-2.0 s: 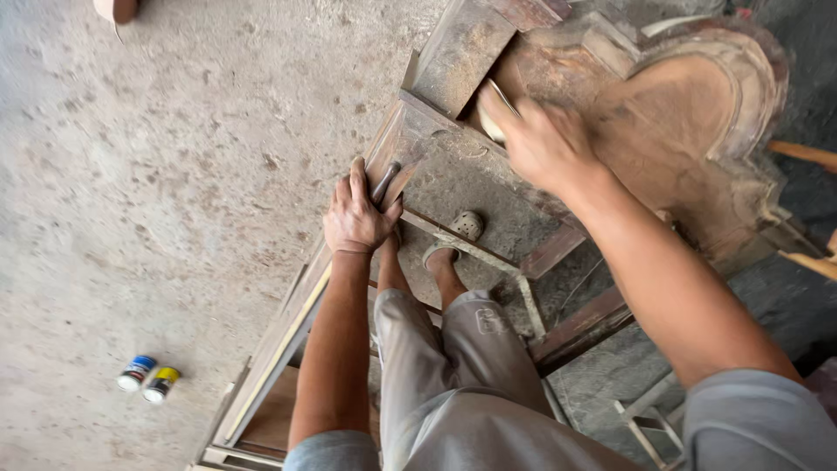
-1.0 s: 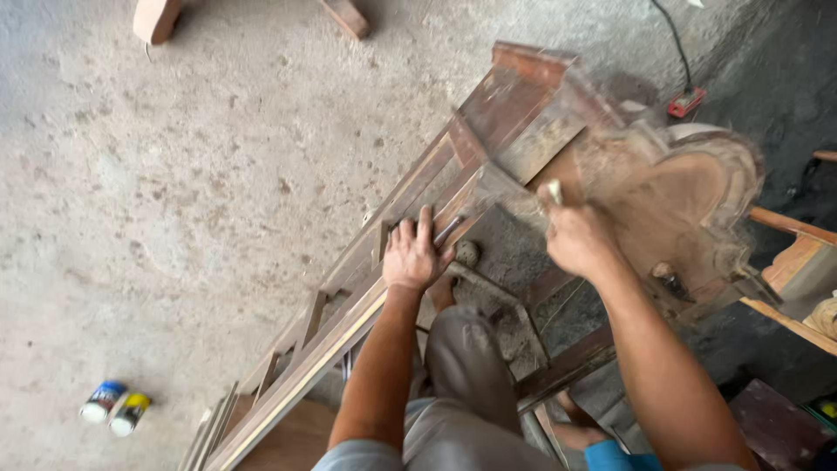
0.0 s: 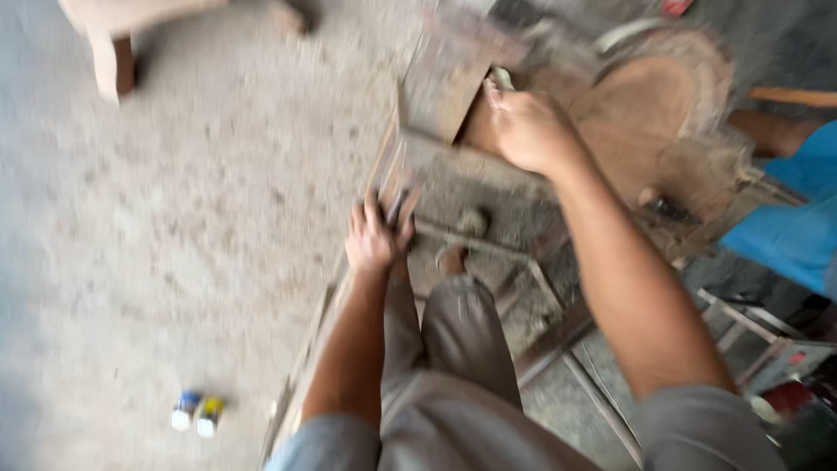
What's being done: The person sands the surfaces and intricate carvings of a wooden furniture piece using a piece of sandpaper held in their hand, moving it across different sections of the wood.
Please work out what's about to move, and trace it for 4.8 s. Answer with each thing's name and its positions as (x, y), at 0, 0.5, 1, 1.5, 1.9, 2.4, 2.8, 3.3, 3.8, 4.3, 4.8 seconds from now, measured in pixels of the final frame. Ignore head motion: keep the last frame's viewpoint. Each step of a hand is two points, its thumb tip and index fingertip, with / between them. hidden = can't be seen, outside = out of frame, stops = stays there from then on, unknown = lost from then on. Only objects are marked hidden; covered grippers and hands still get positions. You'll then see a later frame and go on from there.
folded piece of sandpaper: (500, 80) (472, 136) (504, 143) (471, 123) (561, 211) (593, 255) (608, 283) (534, 252) (500, 203) (514, 68) (495, 80)
left hand: (411, 222)/(371, 191) (415, 215)/(371, 187) (408, 209)/(367, 178) (414, 214)/(371, 183) (411, 213)/(371, 185) (497, 225)/(475, 178) (611, 283)/(603, 277) (508, 266)/(505, 256) (498, 216)/(514, 182) outside outside
right hand: (482, 122)/(499, 149) (489, 152)/(478, 133) (517, 149)/(491, 118) (498, 130)/(481, 118) (563, 237)/(554, 223) (606, 259)/(594, 244) (610, 285)/(612, 264) (566, 273)/(577, 269) (495, 239)/(488, 221) (506, 85)/(517, 69) (487, 106)/(491, 92)

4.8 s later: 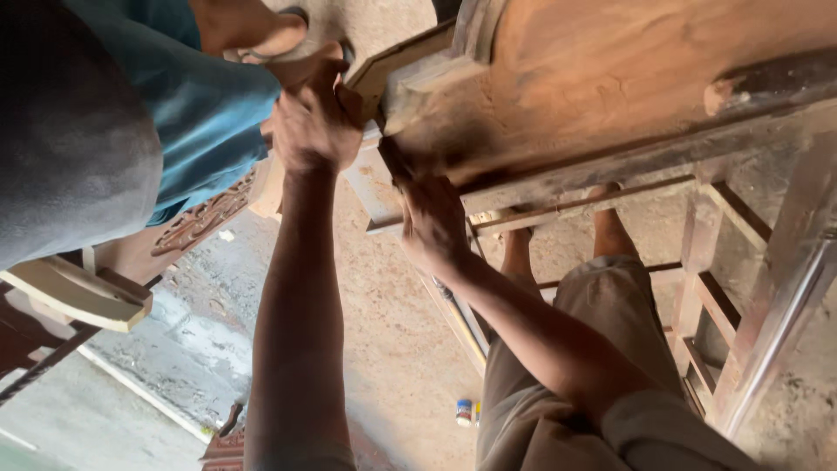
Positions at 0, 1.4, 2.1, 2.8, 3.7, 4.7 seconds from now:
right hand: (406, 189)/(396, 181) (400, 177)/(392, 174) (397, 178)/(386, 167) (414, 191)/(399, 174) (415, 185)/(398, 164) (412, 187)/(390, 163)

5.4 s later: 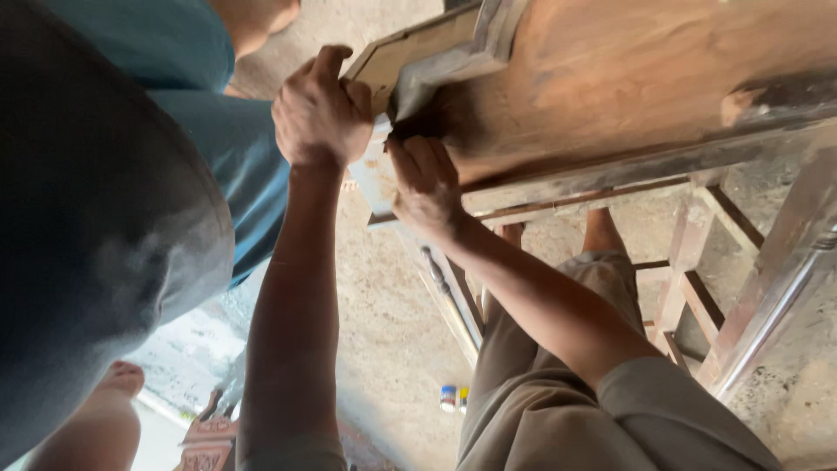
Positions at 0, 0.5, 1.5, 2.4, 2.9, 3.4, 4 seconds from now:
right hand: (412, 177)/(396, 148) (411, 169)/(388, 150) (395, 171)/(390, 145) (395, 151)/(398, 134) (422, 159)/(394, 140) (415, 167)/(398, 139) (419, 156)/(395, 141)

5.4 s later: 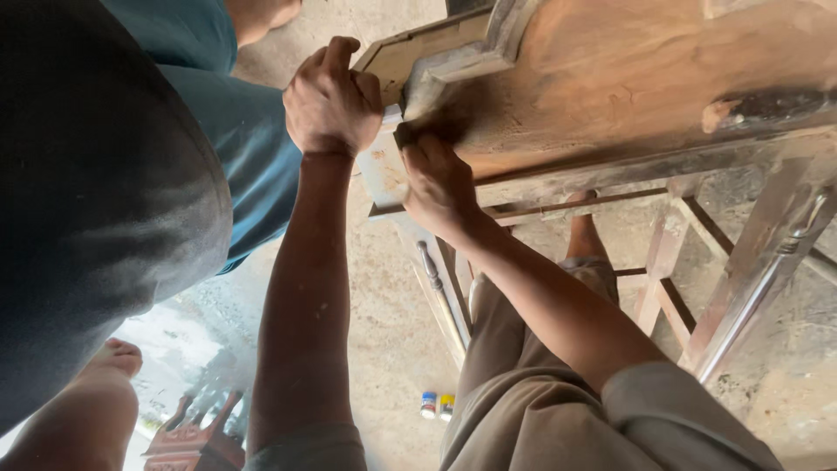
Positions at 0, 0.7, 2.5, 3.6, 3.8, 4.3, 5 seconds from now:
folded piece of sandpaper: (404, 135) (417, 138) (421, 179) (427, 169) (425, 205) (413, 191) (412, 167)
left hand: (353, 74)/(355, 50) (354, 90)/(352, 80) (361, 75)/(352, 67) (355, 79)/(356, 62) (356, 87)/(358, 73) (352, 85)/(356, 69) (357, 90)/(359, 75)
right hand: (425, 162)/(413, 155) (398, 137)/(412, 140) (427, 176)/(427, 169) (434, 181)/(435, 179) (426, 210)/(425, 215) (428, 203)/(410, 190) (424, 201)/(411, 194)

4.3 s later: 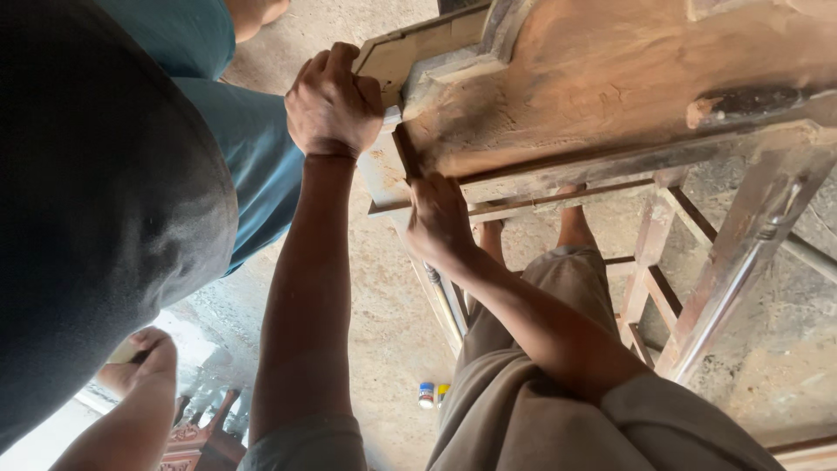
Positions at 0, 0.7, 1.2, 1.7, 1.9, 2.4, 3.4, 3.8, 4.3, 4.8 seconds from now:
folded piece of sandpaper: (412, 183) (410, 160) (411, 184) (403, 141) (405, 147) (408, 192) (415, 170) (403, 136) (411, 145) (408, 139)
left hand: (351, 79)/(354, 63) (356, 85)/(358, 69) (359, 86)/(359, 66) (354, 87)/(356, 66) (356, 92)/(356, 63) (353, 90)/(352, 50) (320, 58)/(328, 32) (323, 71)/(325, 38) (322, 56)/(331, 25) (325, 70)/(329, 39)
right hand: (427, 195)/(409, 183) (423, 193)/(410, 186) (424, 192)/(406, 171) (419, 191)/(405, 167) (416, 197)/(406, 175) (415, 193)/(407, 176) (422, 187)/(410, 177) (416, 167)/(403, 168) (426, 168)/(424, 177) (418, 169)/(402, 147)

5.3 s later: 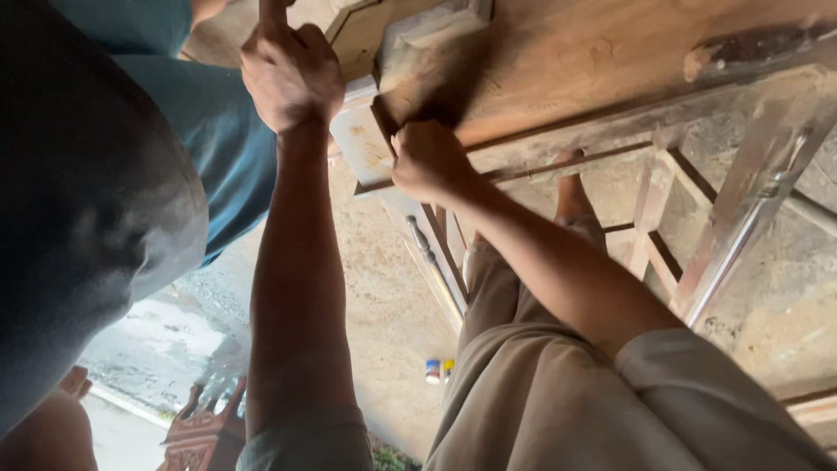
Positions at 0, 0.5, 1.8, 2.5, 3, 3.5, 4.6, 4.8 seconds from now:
folded piece of sandpaper: (396, 137) (398, 161) (694, 322) hidden hidden hidden hidden hidden
left hand: (293, 37)/outside (297, 43)/(298, 16) (596, 307)/(601, 267) (461, 383)/(453, 373) (490, 400)/(493, 399) (371, 309)/(376, 308) (416, 174)/(405, 177) (429, 135)/(419, 141)
right hand: (411, 155)/(415, 164) (413, 173)/(411, 178) (685, 349)/(676, 329) (765, 422)/(760, 397) (741, 374)/(737, 345) (690, 333)/(690, 294) outside outside

